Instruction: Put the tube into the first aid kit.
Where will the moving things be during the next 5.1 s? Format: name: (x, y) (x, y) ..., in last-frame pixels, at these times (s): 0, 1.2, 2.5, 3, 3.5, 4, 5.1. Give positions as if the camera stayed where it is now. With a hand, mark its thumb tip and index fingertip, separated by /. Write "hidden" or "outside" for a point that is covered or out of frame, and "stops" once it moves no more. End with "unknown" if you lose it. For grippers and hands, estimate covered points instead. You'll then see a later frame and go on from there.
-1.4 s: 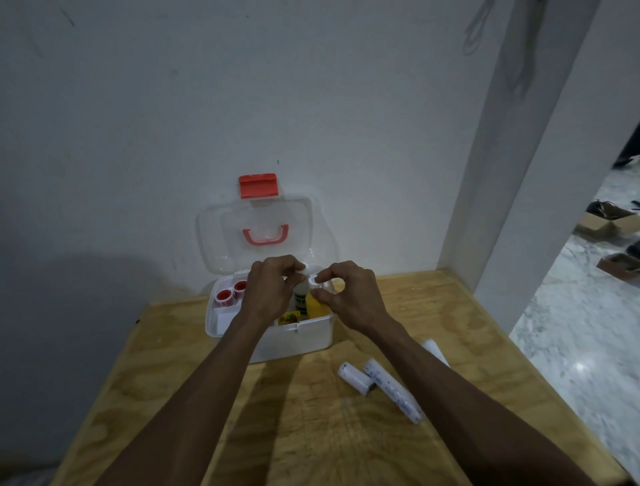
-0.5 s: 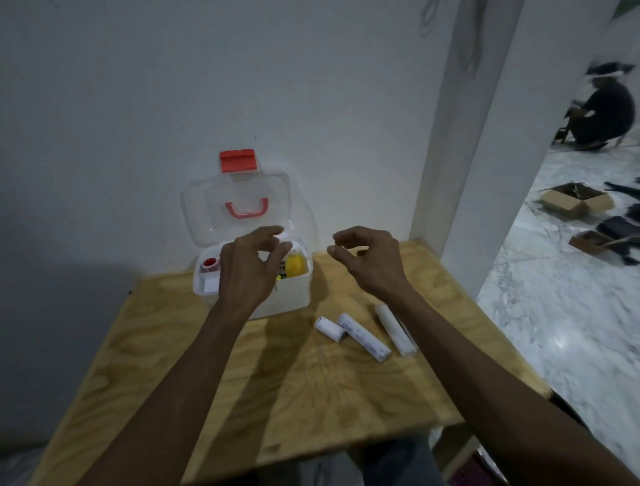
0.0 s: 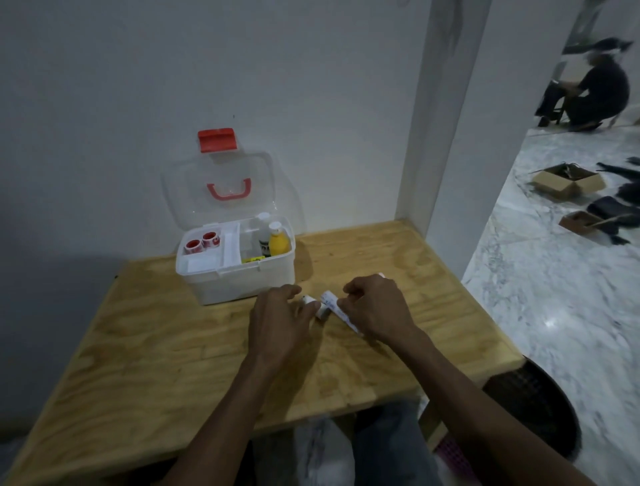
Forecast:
short white roll: (315, 306) (282, 282) (208, 256) (208, 258) (198, 260) stops
long white tube with blue print: (342, 314) (299, 284) (224, 251) (223, 250) (227, 244) stops
white wrapped roll: (377, 305) (377, 305) (377, 305) (377, 305) (377, 305) (377, 305) (368, 291)
left hand: (317, 301)/(301, 288) (285, 277)/(278, 270) (202, 238)/(198, 235) (198, 245)/(193, 243) (200, 239)/(193, 236) (306, 268)/(298, 259) (379, 282)/(367, 261)
right hand: (340, 297)/(343, 290) (297, 275)/(299, 278) (224, 234)/(230, 233) (224, 237)/(231, 232) (220, 233)/(230, 223) (356, 258)/(356, 253) (382, 283)/(385, 253)

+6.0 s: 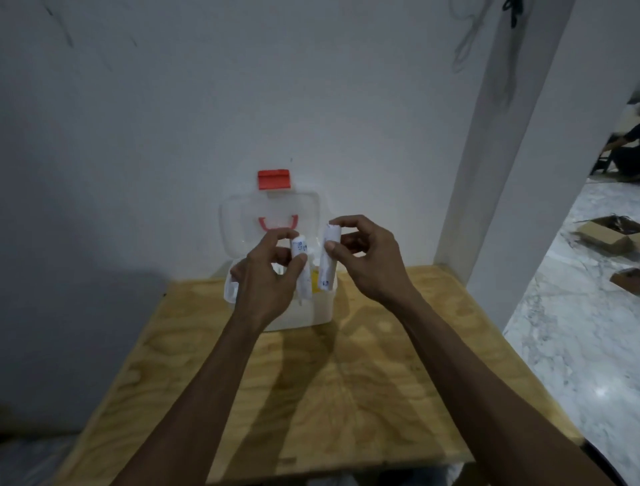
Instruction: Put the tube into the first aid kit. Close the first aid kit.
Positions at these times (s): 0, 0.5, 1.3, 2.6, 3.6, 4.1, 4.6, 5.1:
white wrapped roll: (302, 270) (307, 266) (314, 286) (313, 286) (313, 286) hidden hidden hidden
white wrapped roll: (329, 258) (328, 260) (326, 283) (327, 282) (327, 282) hidden hidden hidden
clear first aid kit lid with red handle and latch: (275, 221) (275, 221) (275, 221) (275, 221) (276, 224) (281, 269) (281, 273) (281, 274)
left hand: (304, 253)/(297, 235) (311, 254)/(304, 239) (316, 273)/(312, 271) (287, 245)/(277, 232) (222, 205)/(222, 203) (247, 268)/(245, 260) (276, 294)/(260, 264) (273, 297)/(259, 266)
right hand: (330, 242)/(332, 224) (326, 249)/(329, 236) (323, 279)/(325, 269) (321, 229)/(324, 220) (328, 191)/(322, 191) (320, 250)/(313, 247) (286, 291)/(294, 264) (286, 295)/(294, 268)

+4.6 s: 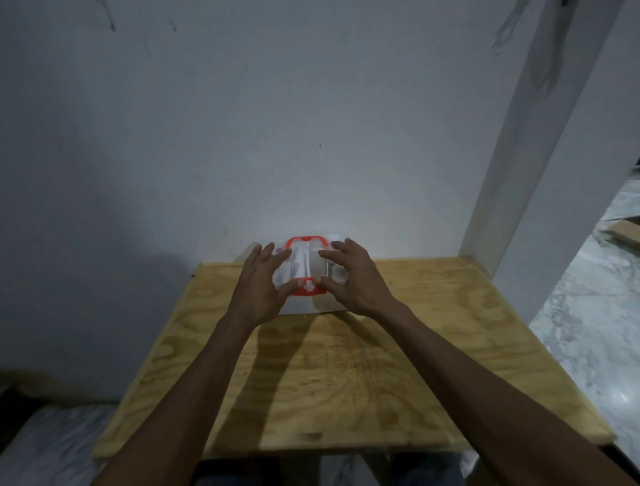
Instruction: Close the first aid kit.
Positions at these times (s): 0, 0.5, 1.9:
clear first aid kit lid with red handle and latch: (307, 259) (307, 260) (303, 244)
left hand: (305, 278)/(288, 249) (302, 281)/(287, 251) (296, 260)/(281, 232)
right hand: (313, 276)/(321, 250) (314, 280)/(321, 254) (305, 261)/(321, 231)

